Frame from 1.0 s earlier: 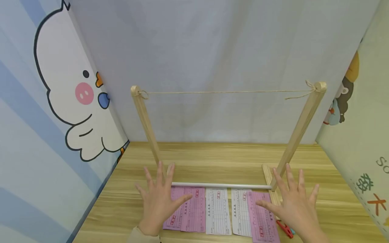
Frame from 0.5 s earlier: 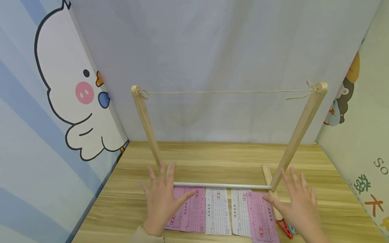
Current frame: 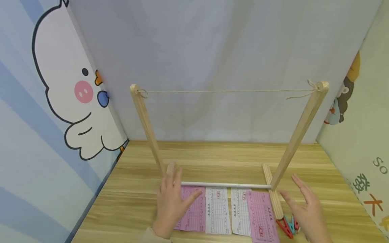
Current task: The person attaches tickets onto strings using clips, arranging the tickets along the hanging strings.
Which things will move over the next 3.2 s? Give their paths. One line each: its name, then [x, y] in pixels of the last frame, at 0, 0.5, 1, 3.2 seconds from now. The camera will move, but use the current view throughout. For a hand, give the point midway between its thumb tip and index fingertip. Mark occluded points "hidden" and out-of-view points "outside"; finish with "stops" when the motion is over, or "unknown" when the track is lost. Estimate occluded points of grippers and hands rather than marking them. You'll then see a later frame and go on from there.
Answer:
left hand: [189, 175] [197, 180] [209, 185] [244, 191]
right hand: [279, 178] [290, 186] [298, 193] unknown

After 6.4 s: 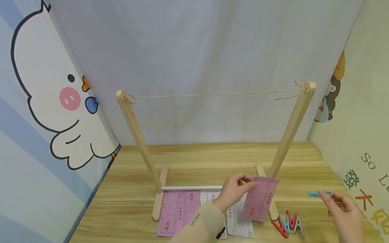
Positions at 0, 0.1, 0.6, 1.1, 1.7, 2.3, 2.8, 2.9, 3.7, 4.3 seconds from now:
pink paper ticket: [260, 198] [260, 198] [260, 187] [262, 179] [264, 166] [269, 155] [271, 145] [271, 143] [272, 127] hidden
light blue clothespin: [318, 194] [317, 192] [316, 176] [307, 169] [302, 155] [299, 140] [297, 124] [297, 121] [298, 92] hidden
left hand: [249, 179] [249, 179] [249, 169] [250, 161] [252, 149] [254, 137] [256, 127] [256, 126] [255, 111] unknown
right hand: [313, 187] [313, 186] [313, 172] [303, 164] [299, 150] [296, 136] [294, 122] [295, 118] [295, 88] unknown

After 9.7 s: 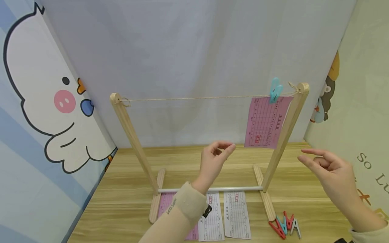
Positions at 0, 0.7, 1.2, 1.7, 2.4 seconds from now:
left hand: [229, 144] [227, 151] [226, 157] [225, 163] [224, 173]
right hand: [291, 153] [290, 165] [289, 173] [290, 179] [291, 188]

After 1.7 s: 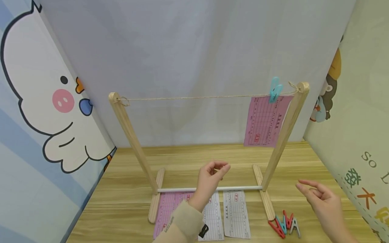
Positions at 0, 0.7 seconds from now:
left hand: [225, 163] [224, 172]
right hand: [290, 178] [290, 188]

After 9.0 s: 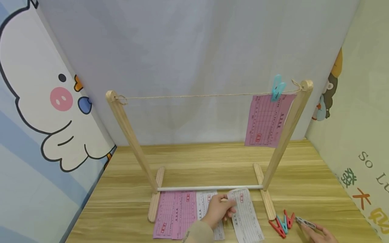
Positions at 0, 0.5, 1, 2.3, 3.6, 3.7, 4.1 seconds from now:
white paper ticket: [245, 215] [244, 208] [241, 199] [234, 181] [232, 163] [232, 162] [232, 154]
gray clothespin: hidden hidden hidden [290, 192] [292, 156] [291, 154] [287, 145]
left hand: [231, 196] [232, 189] [231, 185] [224, 168] [223, 150] [223, 148] [222, 141]

